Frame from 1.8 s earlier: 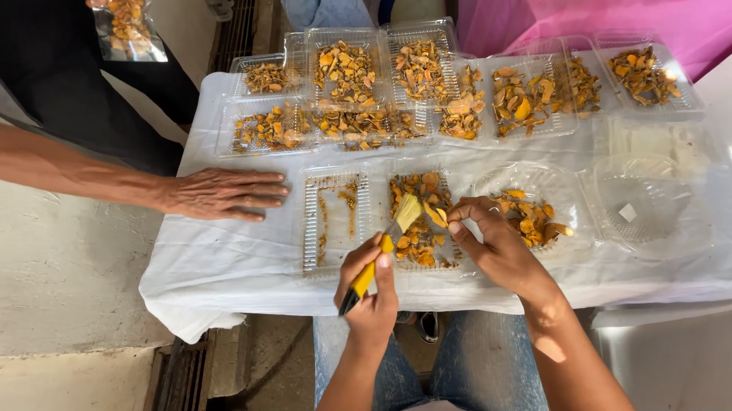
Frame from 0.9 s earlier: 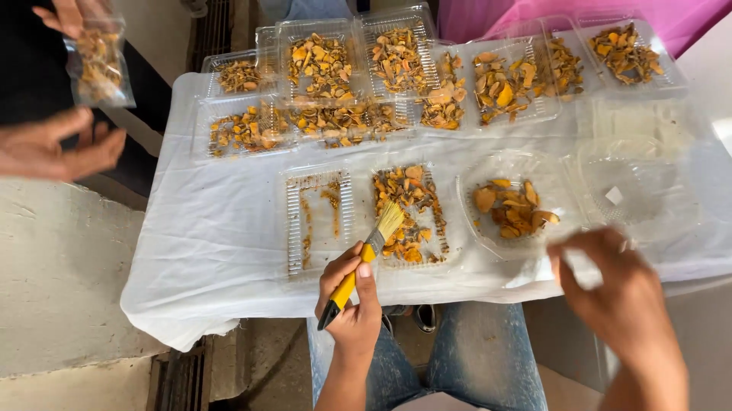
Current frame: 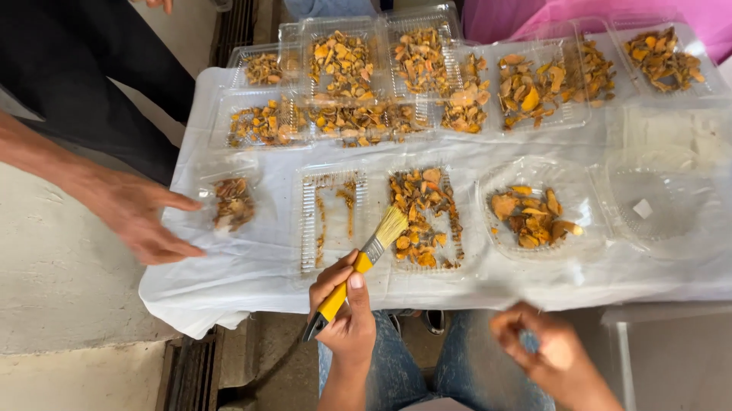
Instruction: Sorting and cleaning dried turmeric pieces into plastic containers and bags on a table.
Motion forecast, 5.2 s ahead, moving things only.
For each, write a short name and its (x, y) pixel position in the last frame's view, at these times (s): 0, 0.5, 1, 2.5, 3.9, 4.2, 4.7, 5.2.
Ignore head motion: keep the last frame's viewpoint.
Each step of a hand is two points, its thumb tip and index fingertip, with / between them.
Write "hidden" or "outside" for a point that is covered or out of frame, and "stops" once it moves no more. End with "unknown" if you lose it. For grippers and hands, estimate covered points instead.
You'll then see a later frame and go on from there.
yellow-handled paintbrush: (358, 269) (392, 272) (353, 256) (368, 268) (407, 264) (402, 268) (352, 267) (346, 276)
dried turmeric piece: hidden (447, 226) (531, 221) hidden hidden hidden hidden hidden
dried turmeric piece: hidden hidden hidden hidden (442, 200) (448, 215) hidden hidden
left hand: (360, 281)/(350, 271) (393, 285)/(386, 272) (356, 267)/(346, 256) (373, 280)/(364, 268) (414, 276)/(406, 265) (408, 279)/(402, 269) (357, 277)/(349, 265) (347, 286)/(343, 272)
right hand: (500, 337)/(493, 332) (455, 235)/(448, 222) (547, 228)/(545, 212) (499, 233)/(497, 224) (446, 216)/(444, 207) (451, 230)/(452, 220) (491, 227)/(490, 217) (413, 244)/(413, 240)

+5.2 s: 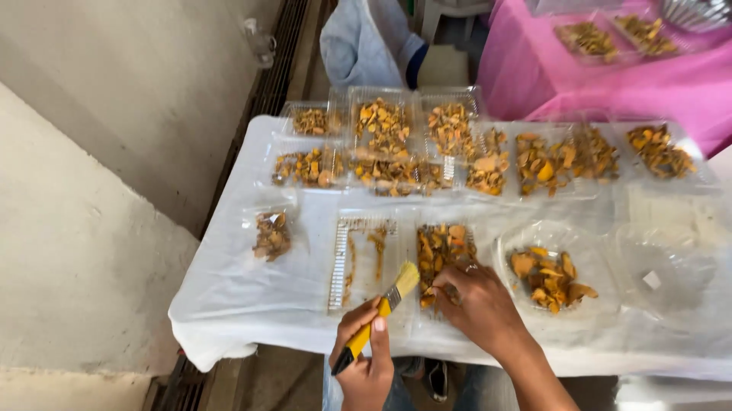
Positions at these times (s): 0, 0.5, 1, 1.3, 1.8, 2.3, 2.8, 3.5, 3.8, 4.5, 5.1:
yellow-handled paintbrush: (379, 314) (422, 312) (432, 313) (425, 306) (425, 312) (396, 305) (381, 309) (392, 314) (414, 322) (405, 307) (389, 309)
small yellow turmeric slice: hidden (461, 263) (470, 260) (470, 261) (476, 268) (550, 272) hidden hidden hidden hidden hidden
thin orange turmeric slice: hidden hidden hidden hidden hidden hidden hidden hidden (473, 286) (468, 279) (553, 272)
left hand: (380, 323)/(376, 310) (425, 326)/(419, 314) (436, 325)/(428, 313) (431, 314)/(427, 304) (432, 322)/(425, 311) (399, 316)/(394, 303) (383, 318)/(379, 306) (393, 325)/(389, 310) (408, 335)/(403, 321) (405, 317)/(398, 306) (386, 321)/(379, 308)
right hand: (438, 292)/(438, 288) (466, 277)/(466, 258) (469, 279)/(470, 259) (477, 277)/(478, 259) (483, 283)/(485, 264) (554, 290)/(563, 275) (440, 271)/(446, 277) (450, 277)/(451, 270) (476, 296)/(469, 286) (479, 291)/(471, 283) (555, 289)/(557, 268)

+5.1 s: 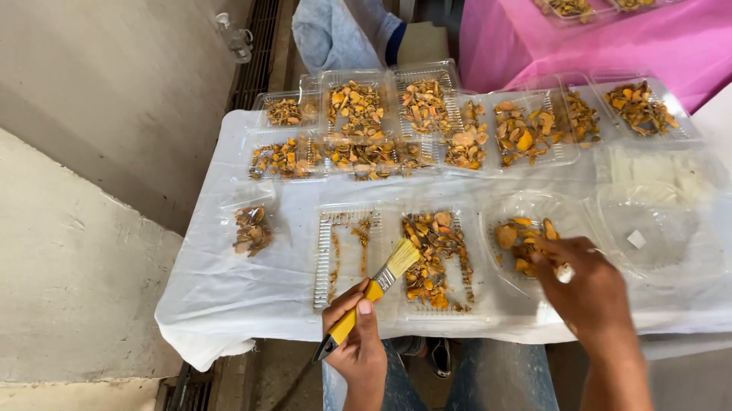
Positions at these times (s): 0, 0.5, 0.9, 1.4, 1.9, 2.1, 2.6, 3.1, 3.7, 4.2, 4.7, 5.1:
yellow-handled paintbrush: (369, 296) (355, 302) (385, 294) (415, 295) (386, 300) (380, 302) (366, 307) (411, 308) (392, 295) (374, 298) (378, 306) (400, 317)
round orange turmeric slice: hidden hidden (438, 228) (445, 235) (547, 235) hidden hidden hidden hidden hidden hidden hidden
pale turmeric slice: hidden hidden hidden hidden hidden hidden hidden (445, 241) (481, 236) hidden hidden hidden
left hand: (367, 308)/(359, 295) (357, 313)/(348, 302) (388, 311)/(378, 300) (420, 305)/(415, 294) (391, 312)/(384, 301) (384, 314)/(376, 301) (371, 319)/(362, 308) (415, 317)/(409, 306) (398, 307)/(389, 294) (379, 310)/(371, 299) (383, 317)/(374, 304) (403, 333)/(397, 320)
right hand: (538, 261)/(539, 239) (471, 231)/(460, 236) (450, 233)/(444, 221) (456, 248)/(454, 234) (558, 250)/(554, 241) (521, 264)/(518, 242) (434, 227)/(427, 232) (453, 258)/(448, 242) (488, 251)/(483, 237) (450, 281)/(474, 294) (450, 263)/(442, 258) (452, 262)/(446, 254)

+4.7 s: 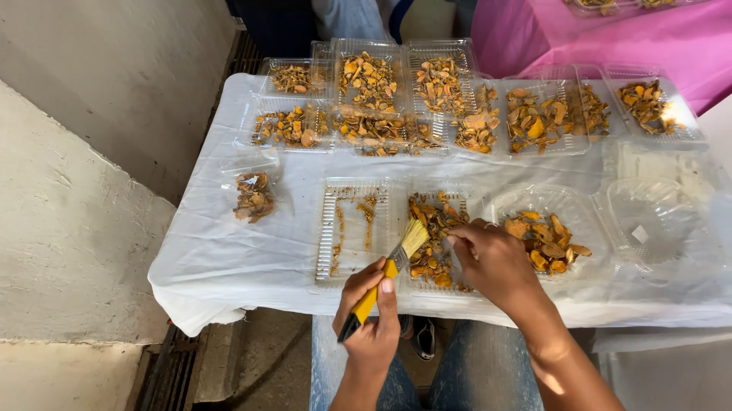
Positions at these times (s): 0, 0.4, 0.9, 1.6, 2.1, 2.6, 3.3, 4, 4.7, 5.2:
yellow-handled paintbrush: (385, 276) (410, 287) (381, 273) (382, 278) (418, 280) (423, 281) (368, 269) (406, 265) (431, 280) (387, 268)
dried turmeric piece: hidden hidden hidden (433, 212) (455, 224) (468, 228) hidden hidden hidden hidden
dried turmeric piece: hidden hidden hidden hidden hidden hidden hidden (454, 222) (473, 233) hidden
left hand: (390, 287)/(382, 274) (412, 303)/(406, 290) (383, 283)/(377, 271) (383, 287)/(374, 274) (419, 296)/(411, 282) (425, 294)/(420, 283) (371, 279)/(364, 269) (407, 278)/(403, 266) (434, 292)/(428, 282) (390, 279)/(385, 267)
right hand: (457, 242)/(448, 237) (461, 240)/(454, 232) (532, 243)/(539, 236) (438, 223)/(432, 214) (457, 236)/(452, 224) (475, 234)/(467, 237) (495, 234)/(492, 216) (456, 235)/(454, 220) (477, 243)/(478, 230) (560, 245)/(564, 228)

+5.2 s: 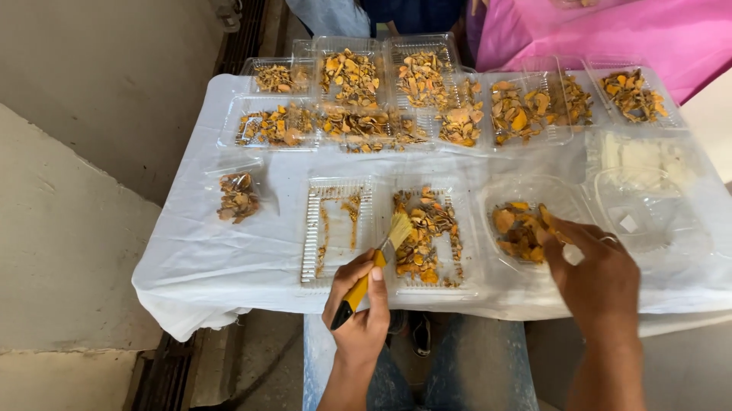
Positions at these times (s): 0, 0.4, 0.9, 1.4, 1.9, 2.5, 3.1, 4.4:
yellow-handled paintbrush: (374, 266) (349, 273) (401, 285) (414, 285) (371, 278) (357, 278) (380, 286) (369, 276)
small yellow turmeric slice: hidden hidden (440, 239) (454, 234) (534, 231) hidden hidden hidden
left hand: (377, 276)/(372, 264) (351, 284)/(343, 273) (405, 296)/(401, 291) (418, 297)/(412, 288) (376, 286)/(369, 278) (359, 289)/(352, 279) (381, 300)/(372, 287) (372, 288)/(363, 278)
right hand: (549, 238)/(552, 220) (424, 242)/(421, 242) (449, 247)/(442, 240) (452, 244)/(451, 227) (548, 239)/(550, 233) (433, 277)/(455, 281) (448, 247)/(439, 237) (483, 237)/(480, 222)

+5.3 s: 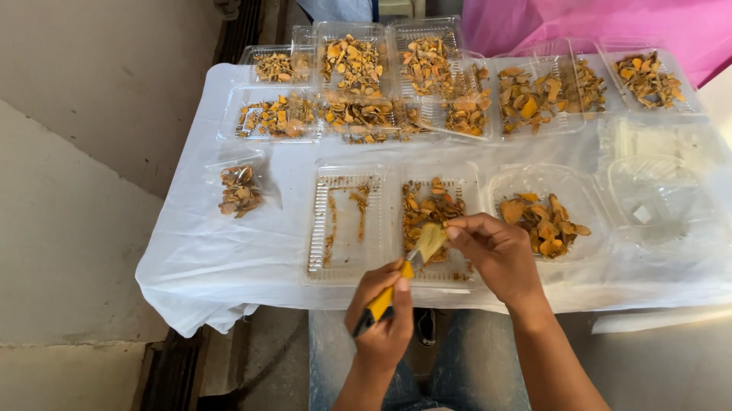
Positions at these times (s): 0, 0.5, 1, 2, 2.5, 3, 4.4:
yellow-handled paintbrush: (403, 275) (383, 273) (375, 270) (376, 272) (366, 273) (375, 273) (357, 271)
dried turmeric piece: (445, 226) (503, 214) hidden hidden hidden hidden hidden
left hand: (403, 285)/(399, 275) (388, 284)/(381, 274) (377, 280)/(371, 270) (380, 282)/(372, 275) (369, 283)/(362, 274) (379, 284)/(371, 273) (357, 279)/(351, 270)
right hand: (450, 234)/(446, 228) (505, 222)/(508, 212) (457, 241)/(461, 227) (541, 222)/(549, 231) (442, 250)/(446, 238) (447, 235)/(447, 235) (436, 231)/(436, 223)

